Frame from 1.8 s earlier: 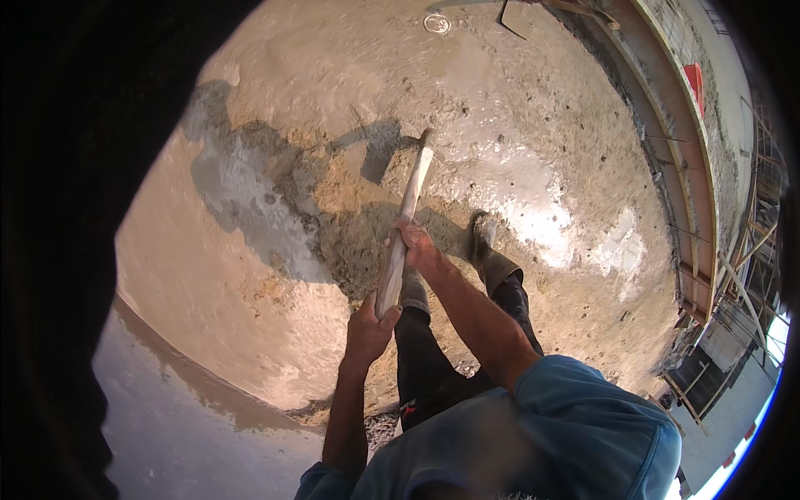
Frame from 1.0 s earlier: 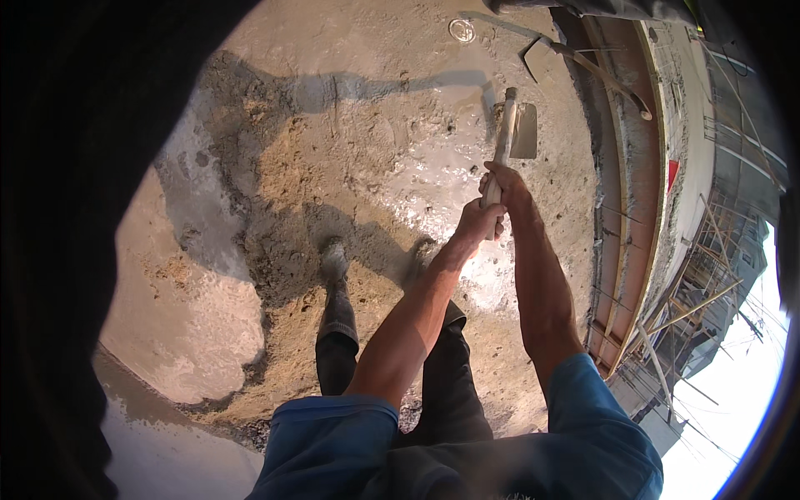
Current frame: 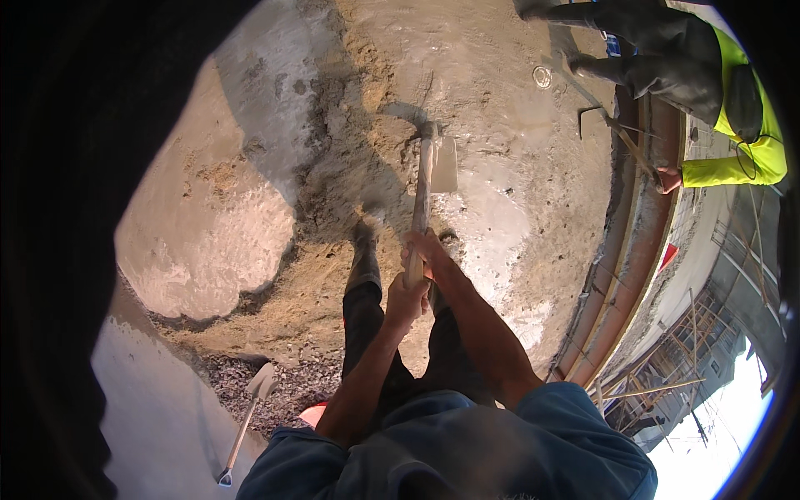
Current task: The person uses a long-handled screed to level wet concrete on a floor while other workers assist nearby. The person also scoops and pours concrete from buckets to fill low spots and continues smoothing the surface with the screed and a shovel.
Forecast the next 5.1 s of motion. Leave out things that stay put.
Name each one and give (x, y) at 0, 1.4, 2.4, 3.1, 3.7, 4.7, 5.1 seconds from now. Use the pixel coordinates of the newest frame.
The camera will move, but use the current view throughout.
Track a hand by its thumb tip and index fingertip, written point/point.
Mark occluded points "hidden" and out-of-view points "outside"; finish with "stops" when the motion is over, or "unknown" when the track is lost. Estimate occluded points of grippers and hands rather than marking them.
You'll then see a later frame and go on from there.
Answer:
long wooden-handled hoe: (422, 200) (179, 192) (296, 253) (238, 156) (283, 222) (290, 157) (287, 220)
left hand: (427, 283)/(423, 280) (271, 253)/(262, 256) (362, 336)/(351, 337) (310, 227)/(300, 224) (349, 299)/(340, 296) (339, 252)/(330, 247) (366, 295)/(359, 297)
right hand: (404, 233)/(413, 233) (179, 211)/(184, 195) (303, 273)/(307, 268) (251, 164)/(258, 159) (300, 222)/(304, 209) (290, 180)/(301, 166) (297, 239)/(303, 225)

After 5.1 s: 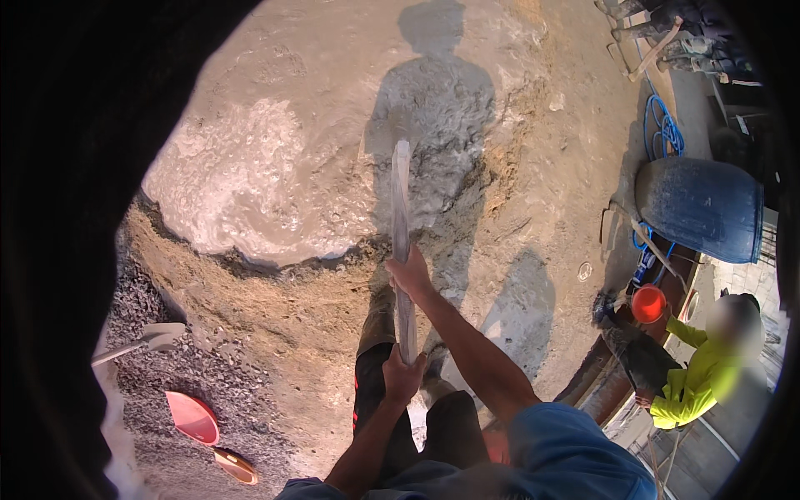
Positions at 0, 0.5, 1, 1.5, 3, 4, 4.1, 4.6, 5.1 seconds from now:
long wooden-handled hoe: (401, 235) (437, 106) (397, 206) (376, 251) (500, 319) (517, 355) (513, 365) hidden hidden
left hand: (424, 350)/(409, 348) (434, 192)/(424, 183) (412, 308)/(396, 302) (377, 358)/(364, 356) (481, 410)/(470, 382) (311, 281)/(303, 274) (323, 275)/(315, 267) (365, 298)/(344, 289) (402, 396)/(390, 391)
right hand: (390, 258)/(401, 251) (418, 129)/(434, 124) (381, 243)/(394, 231) (359, 240)/(369, 234) (488, 311)/(487, 317) (520, 383)/(513, 390) (514, 391)/(510, 394) (561, 389)/(563, 389) (618, 349)/(622, 343)

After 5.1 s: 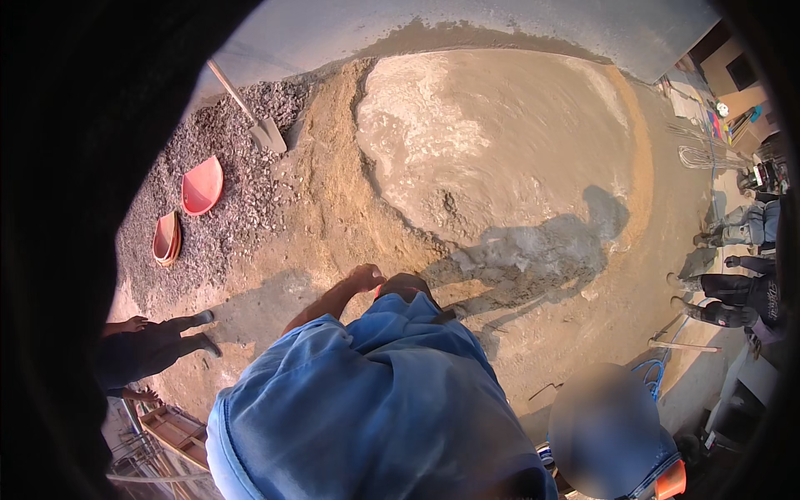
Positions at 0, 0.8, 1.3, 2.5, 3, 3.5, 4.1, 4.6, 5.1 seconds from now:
long wooden-handled hoe: hidden (400, 234) (285, 222) (293, 222) hidden hidden hidden hidden hidden
left hand: (386, 280)/(380, 277) (422, 250)/(428, 264) (286, 206)/(285, 208) (286, 201)/(284, 203) (375, 246)/(372, 243) (532, 251)/(536, 252) (451, 334)/(457, 334) (386, 259)/(387, 258) (379, 244)/(381, 245)
right hand: (496, 388)/(500, 391) (411, 269)/(418, 272) (466, 288)/(473, 289) (368, 372)/(370, 371) (359, 388)/(352, 384) (320, 363)/(318, 361) (301, 353)/(299, 349) (349, 362)/(349, 364) (396, 386)/(395, 384)

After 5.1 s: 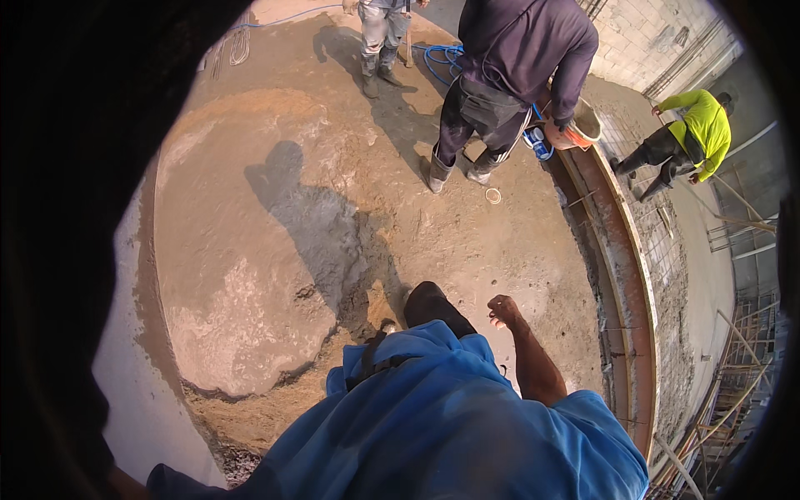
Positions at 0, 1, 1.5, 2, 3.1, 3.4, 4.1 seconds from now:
off-white bucket: hidden hidden hidden (309, 21) (309, 21) (309, 21) (313, 136)
left hand: (345, 356)/(348, 354) (207, 200)/(208, 208) (214, 205)/(212, 211) (256, 254)/(254, 257) (286, 279)/(278, 277) (286, 280)/(278, 278) (270, 288)/(261, 283)
right hand: (489, 304)/(488, 305) (493, 239)/(492, 240) (459, 200)/(457, 201) (351, 127)/(353, 128) (324, 53)/(331, 53) (334, 60)/(339, 57) (317, 118)/(335, 118)

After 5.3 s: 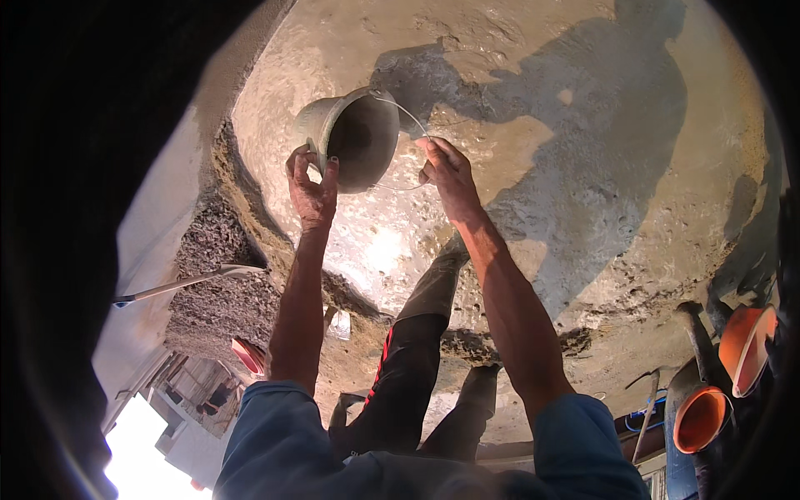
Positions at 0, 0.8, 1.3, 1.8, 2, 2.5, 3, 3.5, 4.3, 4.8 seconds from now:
off-white bucket: (350, 140) (483, 166) (564, 288) (584, 402) (581, 415) (578, 398) (576, 385) (576, 385) hidden hidden
orange bucket with pale rim: (748, 350) (748, 350) (748, 350) (748, 350) (748, 350) (748, 350) (702, 384) (694, 439) (360, 32) (444, 96)
left hand: (340, 160)/(328, 159) (466, 174)/(447, 142) (427, 253)/(414, 236) (405, 293)/(401, 276) (459, 330)/(458, 310) (472, 371)/(474, 355) (471, 377)/(479, 359) (504, 317)/(498, 297) (361, 40)/(335, 15) (452, 98)/(440, 68)
right hand: (433, 145)/(422, 143) (525, 222)/(516, 217) (545, 301)/(540, 297) (578, 416)/(574, 411) (573, 422)/(572, 416) (573, 398)/(572, 397) (693, 309)/(690, 307) (690, 314)/(682, 317) (449, 69)/(440, 68) (508, 157)/(502, 161)

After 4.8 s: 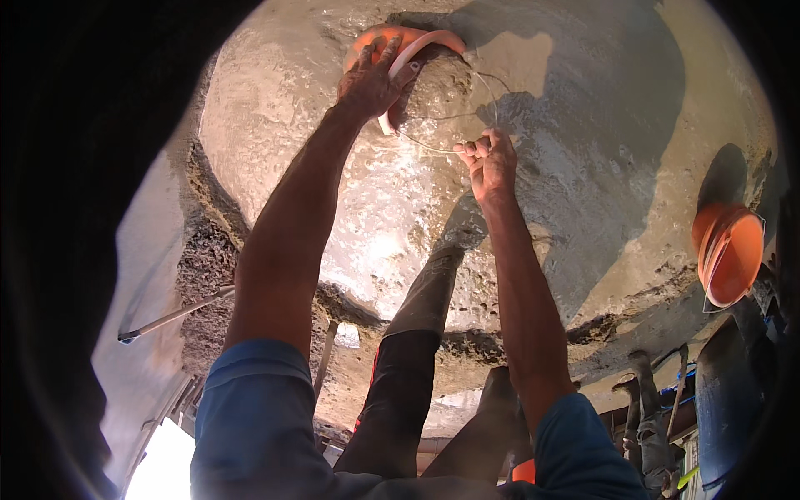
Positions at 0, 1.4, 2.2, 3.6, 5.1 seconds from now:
orange bucket with pale rim: (402, 69) (624, 425) (649, 437) hidden hidden
bright orange bucket: (525, 472) (525, 472) (525, 472) (637, 462) (760, 362)
left hand: (409, 67)/(392, 38) (447, 344)/(445, 313) (461, 386)/(463, 366) (457, 392)/(458, 373) (456, 390)/(455, 368)
right hand: (491, 127)/(484, 133) (620, 422)/(613, 423) (631, 464)/(632, 457) (630, 422)/(621, 422) (696, 312)/(703, 308)

